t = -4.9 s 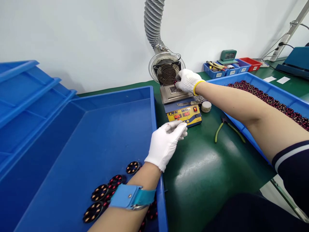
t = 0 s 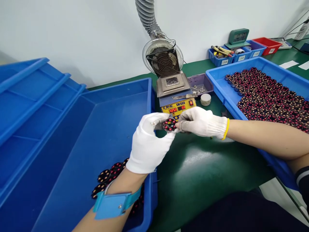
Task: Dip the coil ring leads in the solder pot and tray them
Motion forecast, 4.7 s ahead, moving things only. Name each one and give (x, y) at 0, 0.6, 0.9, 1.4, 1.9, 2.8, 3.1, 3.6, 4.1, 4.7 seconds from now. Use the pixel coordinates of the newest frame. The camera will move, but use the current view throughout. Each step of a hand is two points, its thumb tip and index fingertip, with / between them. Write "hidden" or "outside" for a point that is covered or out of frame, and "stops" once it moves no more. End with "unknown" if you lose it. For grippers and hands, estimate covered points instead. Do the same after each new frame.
black coil ring with red and copper windings: (169, 124) (173, 124) (174, 119) (175, 119) (174, 115) (171, 66) (170, 70) (171, 71) (157, 98) (171, 89)
left hand: (175, 128)/(168, 117) (175, 129)/(171, 114) (174, 132)/(173, 133) (172, 124)/(169, 135) (173, 129)/(175, 132) (194, 145)/(189, 150) (194, 149)/(190, 149) (194, 148)/(191, 139) (171, 118)/(165, 111) (173, 119)/(172, 116)
right hand: (177, 127)/(182, 130) (175, 125)/(172, 120) (177, 121)/(173, 114) (175, 120)/(173, 114) (176, 114)/(174, 109) (173, 68)/(171, 63) (174, 72)/(171, 68) (173, 72)/(170, 67) (154, 99)/(157, 94) (169, 90)/(169, 89)

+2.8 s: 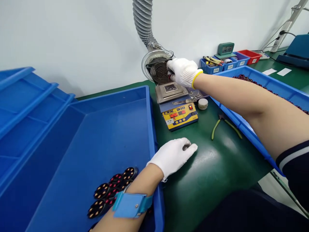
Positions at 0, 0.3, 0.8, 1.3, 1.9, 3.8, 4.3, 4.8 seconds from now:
black coil ring with red and copper windings: (170, 74) (169, 78) (170, 78) (160, 103) (172, 94) hidden hidden hidden
left hand: (198, 145)/(193, 152) (199, 150)/(193, 151) (198, 149)/(193, 141) (175, 121)/(167, 115) (178, 121)/(175, 120) unknown
right hand: (173, 75)/(170, 71) (173, 79)/(169, 76) (172, 79)/(169, 75) (158, 104)/(160, 100) (171, 96)/(170, 94) (230, 100)/(223, 99) unknown

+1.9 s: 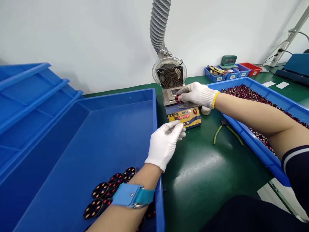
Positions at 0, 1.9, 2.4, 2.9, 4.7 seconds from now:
right hand: (178, 100)/(177, 98) (232, 108)/(225, 106) unknown

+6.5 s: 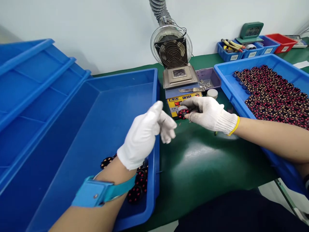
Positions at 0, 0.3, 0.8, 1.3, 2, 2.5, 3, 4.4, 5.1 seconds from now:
black coil ring with red and copper windings: (182, 112) (183, 114) (182, 113) (183, 115) (183, 120) (184, 121) (182, 115) (182, 112) (182, 107)
left hand: (159, 101)/(173, 123) (157, 102)/(173, 119) (162, 100)/(172, 118) (168, 110)/(169, 111) (175, 125)/(177, 124) (183, 117)/(176, 127) (179, 124)/(173, 109) (174, 109)/(172, 124) (184, 126)/(175, 136)
right hand: (186, 116)/(179, 106) (185, 117)/(180, 109) (184, 117)/(181, 111) (184, 117)/(178, 111) (184, 122)/(178, 116) (183, 121)/(179, 116) (184, 115)/(183, 115) (185, 113)/(180, 107) (184, 111)/(182, 107)

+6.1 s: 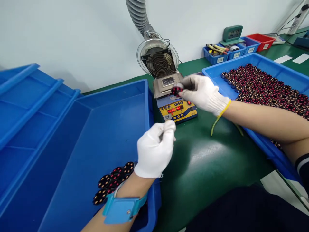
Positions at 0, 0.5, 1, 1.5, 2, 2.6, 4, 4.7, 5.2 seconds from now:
black coil ring with red and copper windings: (177, 90) (166, 66) (166, 72) (163, 69) (156, 108) hidden (174, 72) (222, 80) hidden
left hand: (173, 124)/(174, 135) (193, 140)/(185, 151) (194, 143)/(187, 153) (195, 144)/(188, 154) (167, 117)/(162, 113) (173, 119)/(172, 118) (175, 118)/(175, 120) (179, 119)/(176, 120) (181, 121)/(176, 122)
right hand: (179, 92)/(177, 87) (167, 68)/(166, 64) (169, 73)/(167, 69) (164, 68)/(164, 66) (155, 108)/(150, 96) unknown

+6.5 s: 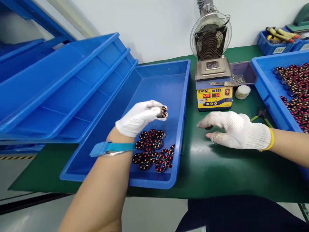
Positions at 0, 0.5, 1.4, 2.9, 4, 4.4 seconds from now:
black coil ring with red and copper windings: (163, 112) (214, 106) (210, 113) (215, 109) (213, 100) (218, 47)
left hand: (166, 112)/(168, 110) (213, 100)/(217, 100) (211, 112)/(210, 111) (213, 107)/(208, 115) (213, 110)/(212, 116) (224, 123)/(217, 129)
right hand: (209, 134)/(198, 126) (212, 114)/(207, 97) (222, 110)/(221, 107) (214, 109)/(211, 103) (217, 99)/(214, 92) (219, 49)/(219, 45)

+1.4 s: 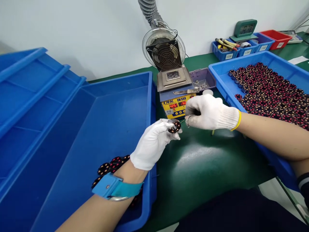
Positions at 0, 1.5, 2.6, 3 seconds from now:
black coil ring with red and copper windings: (174, 126) (180, 120) (176, 112) (173, 59)
left hand: (174, 125)/(174, 125) (176, 120)/(173, 128) (177, 123)/(179, 129) (190, 133)/(188, 140)
right hand: (186, 121)/(186, 117) (179, 121)/(176, 115) (179, 111)/(176, 104) (175, 62)/(174, 57)

